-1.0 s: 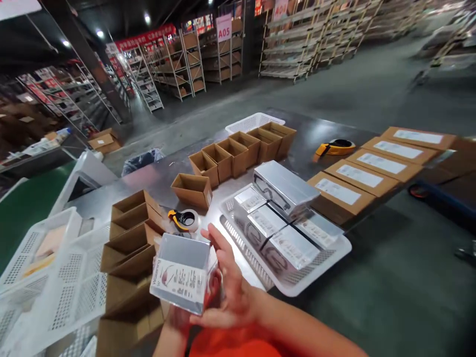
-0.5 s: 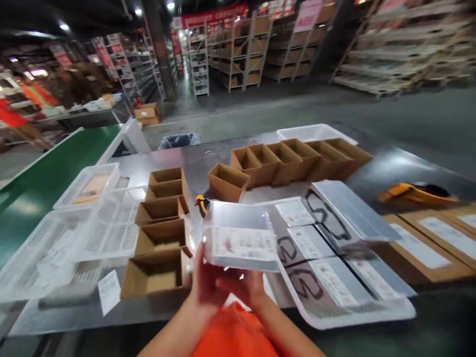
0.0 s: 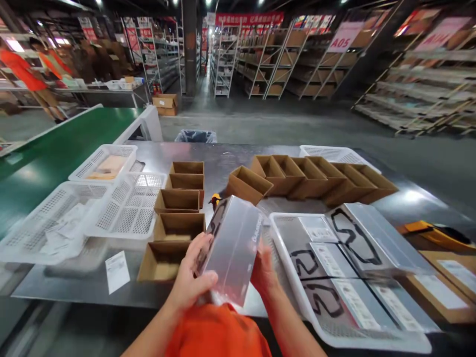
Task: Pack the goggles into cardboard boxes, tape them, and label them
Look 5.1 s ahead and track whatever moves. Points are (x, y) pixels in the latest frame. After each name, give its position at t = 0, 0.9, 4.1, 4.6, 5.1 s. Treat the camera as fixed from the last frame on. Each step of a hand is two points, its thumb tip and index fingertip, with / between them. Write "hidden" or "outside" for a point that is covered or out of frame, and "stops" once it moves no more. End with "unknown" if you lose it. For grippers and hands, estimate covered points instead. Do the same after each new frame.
goggles in clear case: (231, 248) (173, 261) hidden (171, 254) (171, 254)
goggles in clear case: (372, 238) (372, 238) hidden hidden (189, 209)
open cardboard box: (162, 262) (176, 275) (148, 258) stops
open cardboard box: (178, 227) (178, 227) (178, 227) (178, 227) (167, 230)
left hand: (219, 278)/(214, 240) (149, 261)/(154, 253) unknown

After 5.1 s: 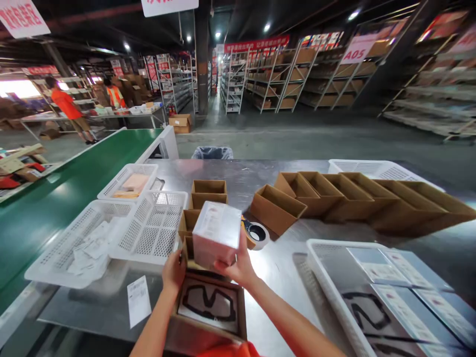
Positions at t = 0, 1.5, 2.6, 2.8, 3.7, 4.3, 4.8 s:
goggles in clear case: (209, 302) (209, 302) (209, 302) (215, 285) (210, 230) (208, 208) (208, 208)
goggles in clear case: (217, 236) (210, 257) (208, 262) (210, 257) hidden hidden hidden
open cardboard box: (208, 312) (208, 312) (208, 312) (210, 255) (208, 218) (208, 207) (208, 207)
open cardboard box: (190, 256) (215, 258) (213, 261) (212, 255) (207, 208) (204, 188) (204, 188)
open cardboard box: (189, 222) (189, 222) (189, 222) (197, 211) (309, 250) (218, 305) (246, 298)
open cardboard box: (207, 200) (207, 200) (207, 200) (209, 198) (291, 194) (212, 254) (222, 255)
open cardboard box: (209, 186) (209, 186) (209, 186) (209, 185) (305, 140) (210, 223) (197, 224)
left hand: (182, 254)/(184, 251) (181, 258)/(186, 252) (184, 258)/(185, 252) (211, 289)/(206, 260) unknown
right hand: (216, 259)/(228, 228) (215, 264)/(202, 267) (206, 267)/(202, 272) (195, 227)/(192, 213) (295, 212)/(296, 153) (220, 273)/(209, 243) (337, 302)/(367, 284)

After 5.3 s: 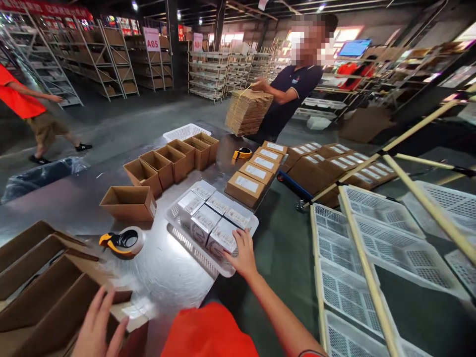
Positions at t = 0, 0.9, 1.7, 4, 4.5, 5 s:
goggles in clear case: (225, 241) (195, 272) hidden outside stops
goggles in clear case: (205, 224) (205, 224) (205, 224) (201, 227) (113, 284) outside
open cardboard box: (126, 332) (126, 332) outside outside stops
open cardboard box: (74, 322) (74, 322) (74, 322) (74, 322) (74, 322) outside
left hand: (120, 319)/(114, 285) (193, 297)/(168, 244) outside (127, 316)/(121, 303) (109, 288)/(60, 291) outside
right hand: (227, 249)/(232, 231) (208, 297)/(220, 246) unknown

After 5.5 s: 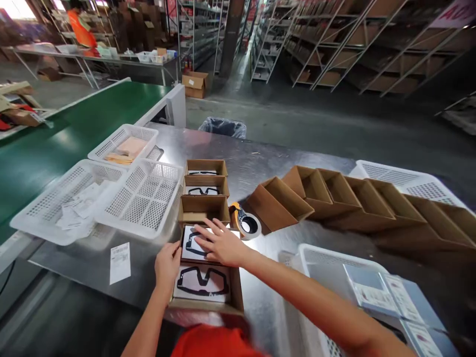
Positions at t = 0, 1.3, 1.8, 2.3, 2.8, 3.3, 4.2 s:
goggles in clear case: (361, 290) (349, 286) outside outside (202, 189) (202, 202) (200, 216)
open cardboard box: (204, 209) (204, 209) (204, 209) (204, 209) (192, 220) (206, 207) (230, 193)
right hand: (207, 257)/(195, 241) (329, 289)/(363, 291) outside outside (207, 211)/(227, 173) (207, 223)/(195, 202) (204, 216)/(196, 215)

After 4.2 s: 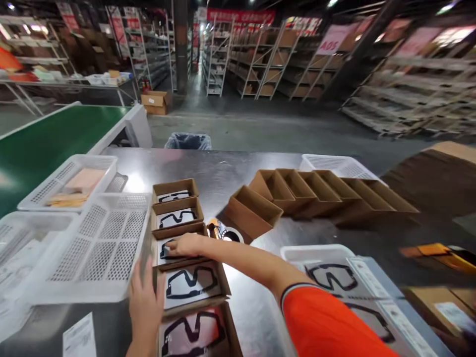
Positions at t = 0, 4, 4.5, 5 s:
goggles in clear case: (175, 249) (175, 204) stops
goggles in clear case: hidden outside (182, 328) (195, 328)
open cardboard box: (251, 213) hidden outside outside
right hand: (179, 247)/(170, 249) outside outside/(174, 319) (205, 352)/(180, 343)

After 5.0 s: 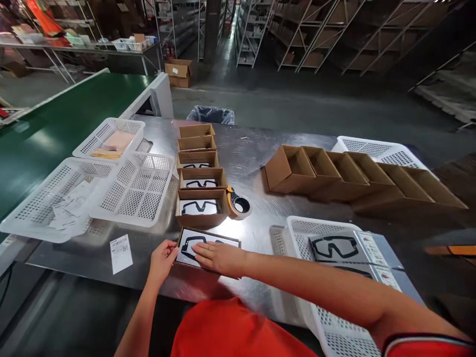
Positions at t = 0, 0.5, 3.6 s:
goggles in clear case: (207, 252) (196, 248) (241, 234)
goggles in clear case: (368, 278) (368, 278) outside
open cardboard box: (207, 263) (225, 244) (225, 244)
left hand: (180, 249)/(177, 249) (198, 268)/(197, 257) (290, 330)/(282, 252)
right hand: (213, 269)/(195, 261) (207, 257)/(203, 256) outside

